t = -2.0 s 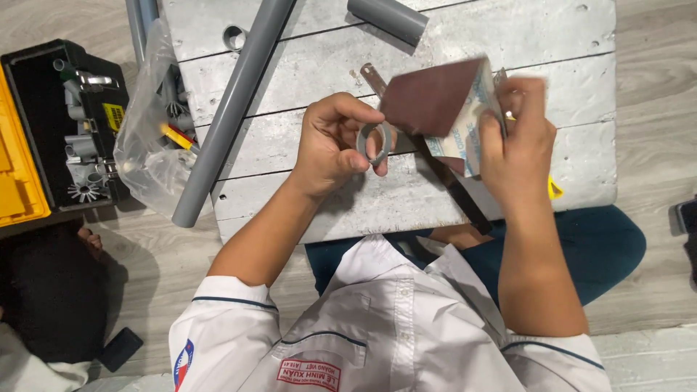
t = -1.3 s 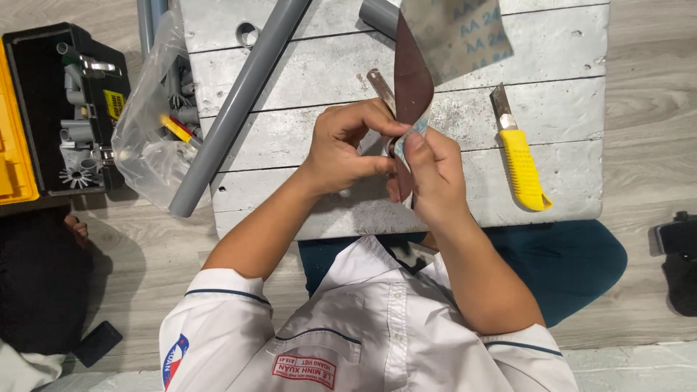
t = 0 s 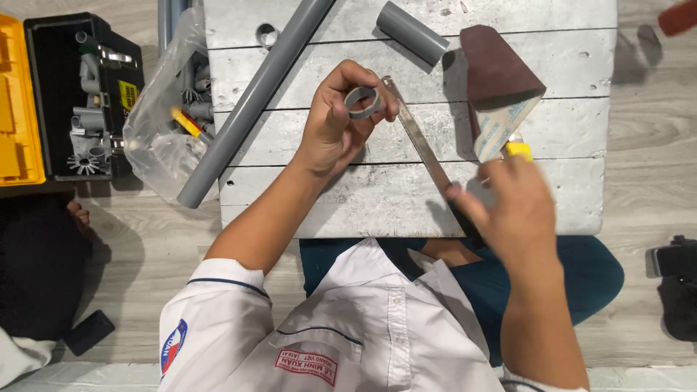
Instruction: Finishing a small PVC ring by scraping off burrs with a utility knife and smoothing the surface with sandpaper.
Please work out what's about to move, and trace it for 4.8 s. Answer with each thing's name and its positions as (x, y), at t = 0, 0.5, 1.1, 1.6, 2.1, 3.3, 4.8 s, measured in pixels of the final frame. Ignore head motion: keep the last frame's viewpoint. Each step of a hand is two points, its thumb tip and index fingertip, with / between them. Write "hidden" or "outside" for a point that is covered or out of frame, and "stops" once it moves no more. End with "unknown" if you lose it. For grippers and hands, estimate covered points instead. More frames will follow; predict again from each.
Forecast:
small gray PVC ring: (362, 102) (389, 108) (384, 115) (384, 115) (386, 119) (384, 113) (409, 134)
hacksaw blade with taped handle: (429, 156) (434, 180) (451, 181) (427, 179) (424, 175) (471, 175) (435, 118)
left hand: (340, 108)/(373, 87) (394, 118)/(398, 98) (379, 128)/(392, 111) (379, 126)/(392, 109) (381, 133)/(393, 112) (385, 128)/(388, 108) (405, 147)/(418, 122)
right hand: (449, 191)/(484, 184) (457, 241)/(468, 217) (478, 239)/(482, 231) (466, 234)/(466, 229) (466, 231)/(467, 234) (495, 238)/(500, 234) (508, 161)/(526, 160)

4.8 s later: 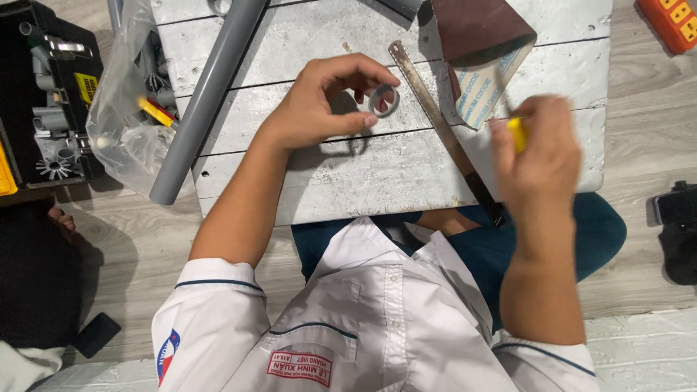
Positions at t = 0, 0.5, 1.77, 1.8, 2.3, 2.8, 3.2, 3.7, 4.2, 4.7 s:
small gray PVC ring: (383, 100) (359, 57) (409, 157) (407, 157) (383, 146) (363, 146) (392, 145) (399, 157) (359, 157) (398, 174)
maroon sandpaper sheet: (482, 52) (482, 52) (482, 110) (473, 107) (427, 129) (476, 117) (441, 130) (425, 140) (473, 132) (440, 151)
left hand: (381, 116)/(392, 85) (356, 79)/(367, 32) (419, 180)/(407, 130) (419, 182)/(408, 133) (393, 169)/(382, 125) (359, 167)/(362, 118) (401, 166)/(390, 118) (419, 181)/(396, 139) (349, 184)/(365, 129) (409, 200)/(391, 150)
right hand: (498, 118)/(519, 115) (498, 63)/(544, 31) (414, 145)/(407, 140) (411, 148)/(401, 144) (411, 134)/(378, 135) (436, 112)/(426, 109) (426, 145)/(461, 140) (435, 144)/(435, 139) (502, 160)/(517, 160) (421, 178)/(407, 183)

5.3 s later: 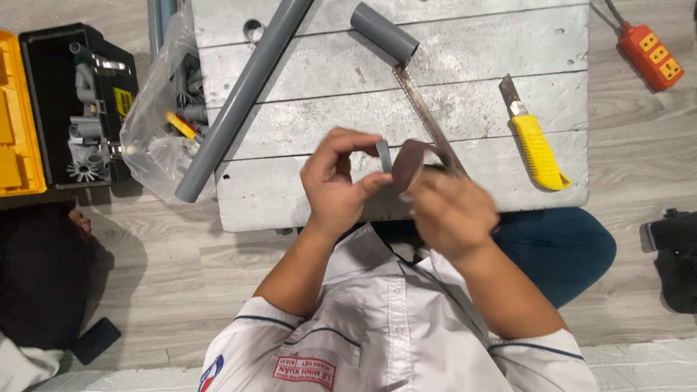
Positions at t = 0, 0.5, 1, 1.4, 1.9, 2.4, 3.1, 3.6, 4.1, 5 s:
small gray PVC ring: (384, 156) (376, 155) (412, 157) (405, 165) (371, 160) (376, 120) (379, 119) (377, 125) stops
maroon sandpaper sheet: (412, 166) (485, 94) (473, 138) stops
hacksaw blade with taped handle: (438, 136) (438, 136) (438, 136) (438, 136) (438, 136) (438, 132) (406, 159) (439, 158) (451, 166) (443, 167)
short gray PVC pipe: (384, 34) (384, 34) (384, 34) (384, 34) (384, 34) hidden hidden hidden hidden (354, 50)
left hand: (393, 175)/(376, 136) (376, 173)/(359, 161) (407, 169)/(407, 163) (404, 179)/(400, 140) (365, 171)/(370, 140) (374, 135)/(378, 109) (379, 135)/(380, 104) unknown
right hand: (411, 196)/(408, 194) (511, 71)/(523, 58) (410, 166)/(420, 155) (419, 154)/(415, 160) (450, 193)/(480, 174) (481, 202)/(476, 185) (446, 232)/(445, 233) (462, 232)/(464, 239) (470, 240)/(473, 244) (463, 237)/(466, 238)

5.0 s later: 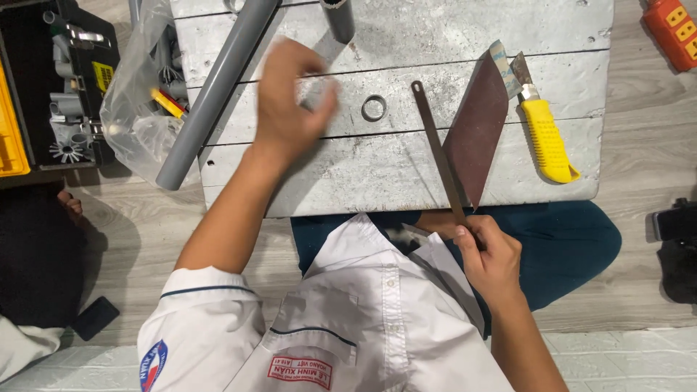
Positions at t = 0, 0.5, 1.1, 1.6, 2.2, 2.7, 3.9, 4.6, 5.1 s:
hacksaw blade with taped handle: (441, 161) (413, 169) (409, 163) (412, 168) (413, 168) (411, 164) (411, 170) (414, 175) (407, 167)
left hand: (334, 77)/(320, 66) (375, 121)/(377, 91) (379, 120)/(375, 94) (381, 122)/(375, 97) (381, 125)/(377, 99) (382, 127)/(377, 101) stops
right hand: (461, 231)/(465, 231) (460, 229)/(455, 222) (450, 236)/(448, 226) (453, 238)/(448, 230) (456, 234)/(457, 238) (450, 235)/(445, 224) (453, 239)/(454, 243) (453, 242)/(451, 240) (449, 238)/(447, 239)

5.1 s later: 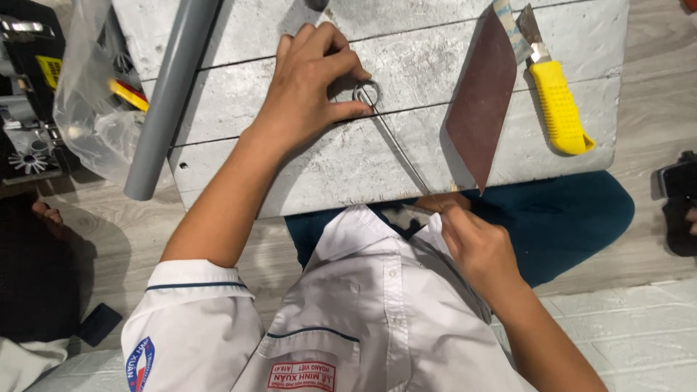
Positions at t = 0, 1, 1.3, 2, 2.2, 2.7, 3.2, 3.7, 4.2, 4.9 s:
small gray PVC ring: (366, 94) (365, 96) (365, 96) (376, 105) (373, 106) (366, 126) (363, 137) (376, 148) (355, 129) (381, 133)
maroon sandpaper sheet: (482, 96) (482, 96) (482, 96) (482, 96) (482, 96) (482, 96) (482, 96) (482, 96) (462, 57) (455, 33)
hacksaw blade with taped handle: (403, 155) (416, 166) (418, 167) (429, 168) (420, 165) (465, 113) (389, 89) stops
left hand: (371, 117)/(361, 81) (370, 117)/(361, 81) (370, 117)/(360, 81) (357, 117)/(368, 78) (373, 127)/(380, 90) (366, 148)/(371, 111) (367, 165)/(372, 114) (380, 174)/(379, 131) (368, 150)/(348, 114) (394, 153)/(383, 129)
right hand: (452, 224)/(450, 226) (461, 231)/(459, 226) (461, 231)/(461, 228) (471, 228)/(473, 232) (468, 228)/(469, 229) (487, 198)/(490, 196) (410, 155)/(413, 138) (446, 114)/(434, 134) (449, 98)/(499, 41) (459, 64)/(479, 40)

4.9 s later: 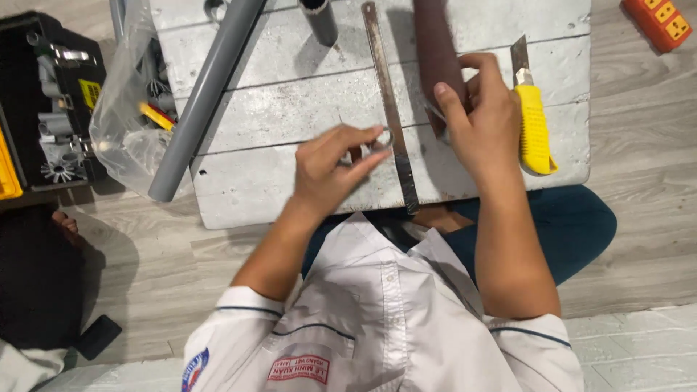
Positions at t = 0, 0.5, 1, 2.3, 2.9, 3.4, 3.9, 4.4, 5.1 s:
small gray PVC ring: (379, 140) (371, 121) (353, 126) (367, 150) (361, 123) stops
maroon sandpaper sheet: (438, 60) (381, 87) stops
yellow utility knife: (531, 113) (527, 112) (439, 182) (436, 154) (413, 188) (397, 164) (398, 166) (397, 159) (406, 165)
left hand: (390, 158)/(381, 137) (377, 139)/(374, 116) (361, 132)/(358, 122) (373, 163)/(369, 158) (360, 139)/(364, 107) (366, 136)/(369, 108) (367, 135)/(369, 110) (365, 140)/(368, 111) (365, 142)/(368, 113)
right hand: (445, 87)/(461, 68) (520, 128)/(542, 104) (423, 193)/(423, 189) (402, 172)/(416, 145) (417, 199)/(413, 177) (406, 180)/(402, 157) (406, 180)/(401, 159) (405, 176)/(399, 156) (415, 172)/(406, 155)

